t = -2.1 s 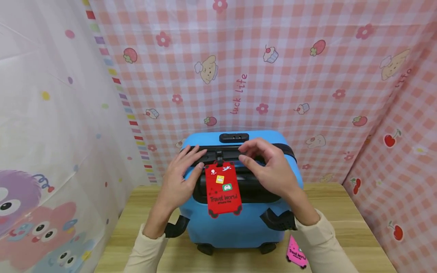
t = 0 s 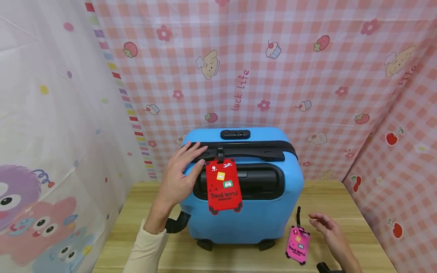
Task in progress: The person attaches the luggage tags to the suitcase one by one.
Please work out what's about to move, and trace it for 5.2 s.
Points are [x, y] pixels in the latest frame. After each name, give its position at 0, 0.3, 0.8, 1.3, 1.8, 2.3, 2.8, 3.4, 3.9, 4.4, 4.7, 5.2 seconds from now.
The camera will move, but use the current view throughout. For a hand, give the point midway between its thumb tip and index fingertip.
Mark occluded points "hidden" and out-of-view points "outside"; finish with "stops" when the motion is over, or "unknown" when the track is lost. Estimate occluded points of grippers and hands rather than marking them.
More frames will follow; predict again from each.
pink luggage tag: [298, 245] [298, 245] [298, 245] [296, 244] [298, 246] [297, 245] [295, 247] [297, 250] [299, 249] [306, 243] [312, 235] [328, 219]
right hand: [304, 211] [302, 217] [296, 223] [294, 228] [294, 227] [294, 226] [294, 224] [298, 227] [297, 225] [303, 220] [310, 211] [327, 193]

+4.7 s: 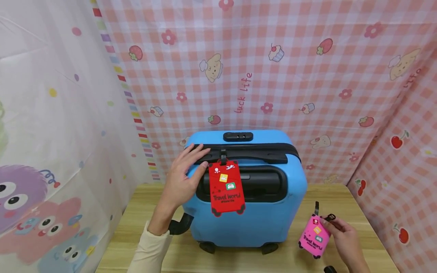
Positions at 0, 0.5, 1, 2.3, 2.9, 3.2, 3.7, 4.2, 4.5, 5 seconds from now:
pink luggage tag: [315, 236] [329, 219] [331, 206] [312, 202] [297, 208] [292, 214] [285, 219] [281, 212] [277, 206] [270, 195]
right hand: [313, 214] [331, 196] [335, 184] [314, 175] [294, 179] [287, 184] [278, 187] [273, 180] [268, 175] [262, 167]

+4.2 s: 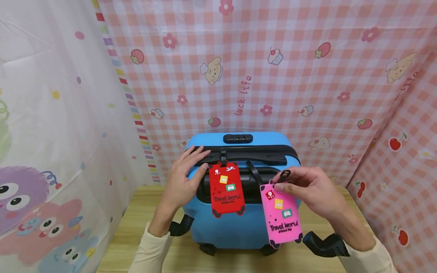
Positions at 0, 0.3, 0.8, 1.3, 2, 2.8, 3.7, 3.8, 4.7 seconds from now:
pink luggage tag: [281, 213] [276, 207] [269, 196] [262, 190] [260, 189] [255, 188] [256, 187] [256, 187] [254, 189]
right hand: [273, 181] [268, 176] [262, 169] [256, 164] [254, 164] [250, 162] [250, 161] [251, 161] [252, 150]

